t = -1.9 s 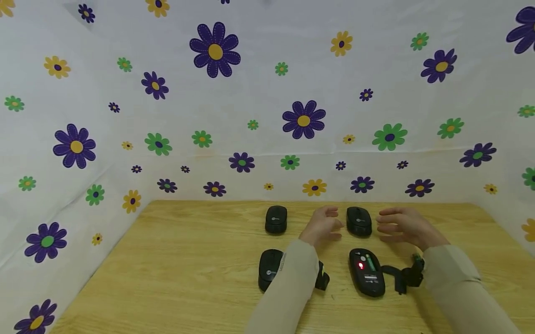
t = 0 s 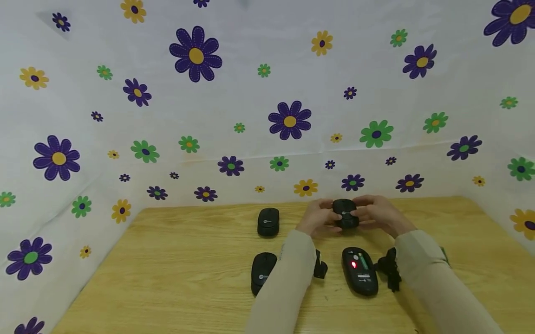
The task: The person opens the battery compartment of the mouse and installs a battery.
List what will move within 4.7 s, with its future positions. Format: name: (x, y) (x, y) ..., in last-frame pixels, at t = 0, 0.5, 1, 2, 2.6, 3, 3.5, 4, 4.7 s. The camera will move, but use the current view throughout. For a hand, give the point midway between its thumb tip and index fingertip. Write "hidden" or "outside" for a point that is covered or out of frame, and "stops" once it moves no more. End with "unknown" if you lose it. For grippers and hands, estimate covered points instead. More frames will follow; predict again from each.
black wireless mouse: (345, 213) (341, 208) (336, 214) (328, 229) (324, 245) (324, 254) (320, 267) stops
left hand: (338, 207) (334, 203) (328, 208) (321, 221) (315, 235) (315, 244) (310, 258) stops
right hand: (352, 206) (348, 202) (343, 207) (336, 220) (332, 233) (332, 242) (329, 254) (329, 255) (324, 251)

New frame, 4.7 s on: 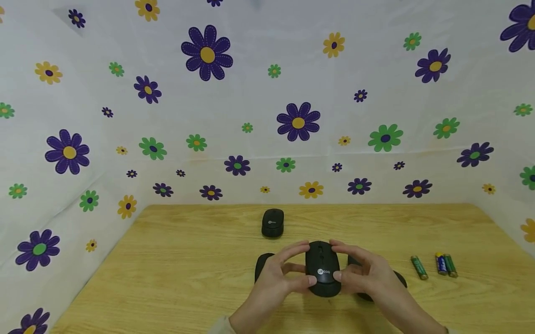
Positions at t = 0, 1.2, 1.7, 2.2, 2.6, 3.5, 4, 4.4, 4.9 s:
black battery cover: hidden (322, 246) (321, 248) (322, 251) (323, 251) (324, 248) (324, 243) (331, 231) (348, 212)
right hand: (330, 254) (330, 248) (327, 246) (325, 250) (324, 251) (324, 249) (324, 242) (332, 233) (350, 210)

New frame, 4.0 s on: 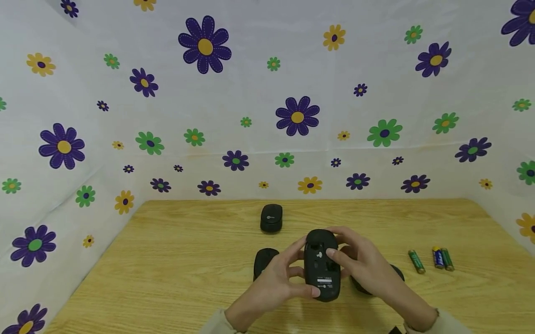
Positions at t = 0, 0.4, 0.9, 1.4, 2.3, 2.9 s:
black battery cover: (324, 238) (330, 227) (347, 208) (361, 203) (369, 200) (371, 203)
right hand: (323, 238) (331, 228) (349, 205) (363, 201) (372, 199) (372, 202)

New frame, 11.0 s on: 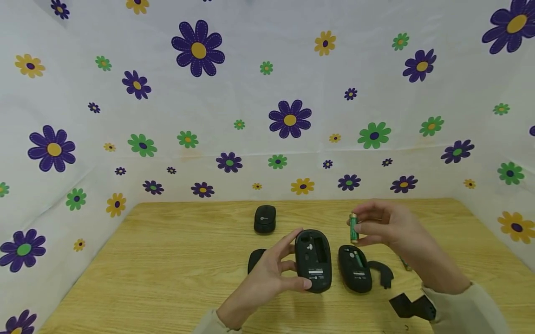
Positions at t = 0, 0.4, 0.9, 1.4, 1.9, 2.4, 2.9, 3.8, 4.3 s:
green AA battery: (354, 228) (344, 230) (335, 234) (331, 239) (328, 241) (324, 245) (323, 248) stops
right hand: (351, 220) (342, 221) (336, 225) (333, 227) (330, 229) (326, 234) (323, 236) (311, 234) (311, 235)

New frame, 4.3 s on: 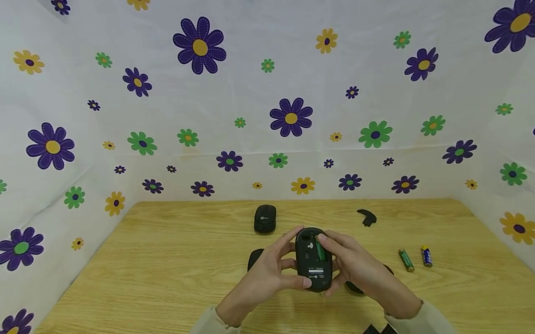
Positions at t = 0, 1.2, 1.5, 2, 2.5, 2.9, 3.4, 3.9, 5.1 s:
black wireless mouse: (314, 260) (315, 259) (318, 250) (329, 233) (335, 223) (337, 217) stops
green AA battery: (321, 250) (321, 252) (325, 242) (333, 222) (339, 214) (342, 209) (345, 208) (347, 207) (343, 210)
left hand: (309, 248) (310, 248) (313, 240) (323, 224) (329, 216) (330, 214) (332, 215) (336, 215) (337, 215)
right hand: (312, 235) (311, 235) (317, 229) (335, 218) (342, 211) (344, 208) (348, 209) (351, 208) (349, 212)

